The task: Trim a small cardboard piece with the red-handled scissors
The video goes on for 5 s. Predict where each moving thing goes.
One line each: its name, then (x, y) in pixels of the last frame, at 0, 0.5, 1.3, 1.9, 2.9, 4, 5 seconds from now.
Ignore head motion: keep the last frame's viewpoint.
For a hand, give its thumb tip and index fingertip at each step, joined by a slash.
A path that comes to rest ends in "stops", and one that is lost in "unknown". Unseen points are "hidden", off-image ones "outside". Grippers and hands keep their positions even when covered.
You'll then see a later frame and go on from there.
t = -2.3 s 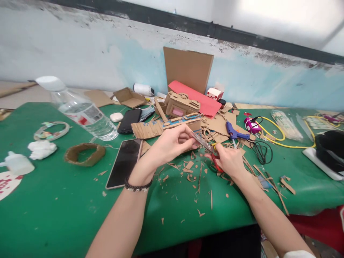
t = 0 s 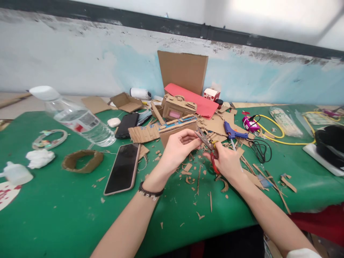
red-handled scissors: (211, 150) (215, 148) (211, 150) (216, 145) (214, 143) (213, 143) (240, 134)
tiny cardboard piece: (200, 139) (200, 136) (200, 140) (202, 138) (160, 172) (158, 154) hidden
left hand: (205, 140)/(201, 138) (202, 138)/(198, 137) (203, 141)/(200, 139) (204, 140)/(198, 139) (162, 172)/(158, 170) (156, 154)/(158, 153) (161, 172)/(170, 164)
right hand: (207, 151)/(214, 151) (207, 151)/(215, 149) (206, 152)/(213, 149) (209, 147)/(216, 148) (209, 145)/(215, 145) (208, 146)/(215, 146) (238, 135)/(227, 136)

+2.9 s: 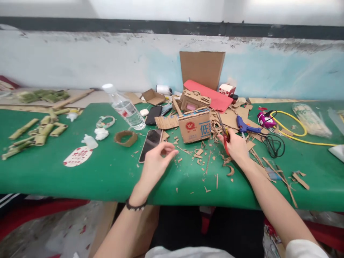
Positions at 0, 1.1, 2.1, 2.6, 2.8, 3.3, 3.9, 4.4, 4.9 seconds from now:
red-handled scissors: (224, 133) (224, 133) (249, 124) (244, 127) (241, 126) (226, 133) (225, 131) (221, 126) (220, 127)
tiny cardboard piece: (177, 150) (176, 139) hidden hidden hidden hidden hidden hidden hidden
small cardboard scrap: (199, 152) (199, 152) (199, 152) (202, 152) (207, 147) (223, 119) (225, 114) (219, 107) (219, 108)
left hand: (179, 149)/(176, 148) (174, 138)/(176, 138) (178, 149)/(185, 145) (202, 153)/(201, 152) (207, 149)/(206, 147) (225, 114)/(220, 116) (225, 117)/(222, 118) (220, 112)/(218, 114) (219, 113)/(217, 115)
right hand: (219, 134)/(225, 136) (218, 135)/(225, 136) (246, 125)/(237, 127) (238, 127)/(234, 127) (234, 127)/(232, 128) (223, 136)/(214, 134) (220, 131)/(213, 129) (215, 128)/(211, 127) (214, 130)/(211, 130)

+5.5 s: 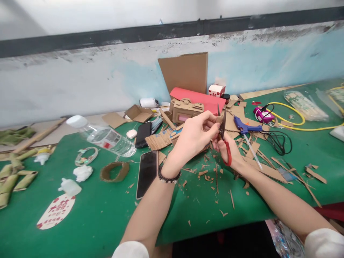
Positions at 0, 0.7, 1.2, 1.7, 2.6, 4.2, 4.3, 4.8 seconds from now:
red-handled scissors: (223, 136) (226, 137) (226, 138) (230, 137) (227, 137) hidden (229, 133) (225, 137)
small cardboard scrap: (219, 120) (225, 119) (225, 121) (230, 125) (226, 122) (221, 120) (222, 119) (224, 120)
left hand: (218, 126)/(219, 127) (226, 123)/(223, 131) (227, 126)/(222, 133) (231, 129)/(225, 137) (228, 125)/(224, 132) (222, 122)/(221, 124) (223, 121)/(220, 122) (224, 120)/(221, 122)

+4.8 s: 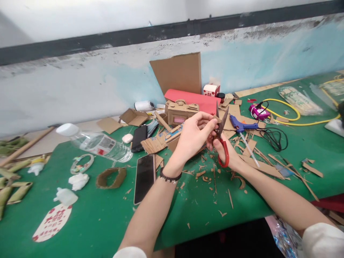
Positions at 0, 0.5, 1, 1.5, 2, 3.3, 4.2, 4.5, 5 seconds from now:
red-handled scissors: (220, 137) (221, 138) (218, 137) (217, 138) (216, 138) (213, 138) stops
small cardboard scrap: (217, 120) (219, 122) (212, 122) (212, 122) (213, 122) (207, 122) (209, 121) (207, 123) (207, 125)
left hand: (217, 120)/(215, 122) (220, 123)/(217, 124) (213, 124)/(209, 125) (214, 125)/(210, 124) (215, 124)/(213, 129) (206, 123)/(207, 124) (208, 123)/(208, 123) (208, 125)/(207, 126) (207, 125)/(207, 130)
right hand: (213, 140)/(207, 132) (212, 139)/(209, 142) (210, 141)/(207, 137) (208, 142)/(208, 142) (209, 141)/(208, 144) (206, 141)/(209, 146) stops

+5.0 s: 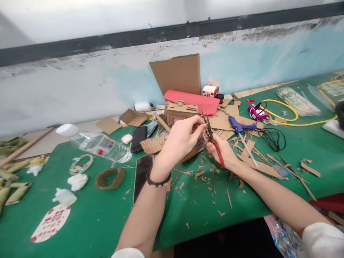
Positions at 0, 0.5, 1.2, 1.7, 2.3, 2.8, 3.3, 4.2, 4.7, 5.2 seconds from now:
small cardboard scrap: (206, 125) (213, 122) (209, 124) (206, 126) (205, 128) (208, 124) (204, 128) (203, 126) (204, 126) (208, 124)
left hand: (206, 125)/(206, 130) (211, 123)/(211, 125) (208, 124)/(209, 128) (205, 127)/(205, 131) (203, 130)/(203, 134) (207, 127)/(206, 130) (202, 128)/(202, 133) (201, 126)/(201, 132) (202, 127)/(203, 131) (207, 125)/(207, 129)

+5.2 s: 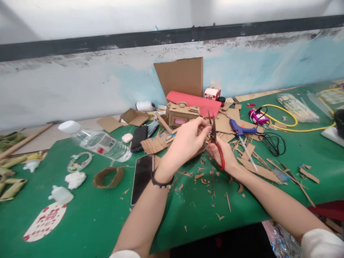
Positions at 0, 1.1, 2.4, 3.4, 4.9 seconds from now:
small cardboard scrap: (211, 127) (210, 130) (204, 131) (213, 125) (211, 125)
left hand: (209, 128)/(209, 131) (207, 132)/(208, 136) (204, 132)/(202, 138) (213, 125)/(213, 129) (210, 126)/(210, 126)

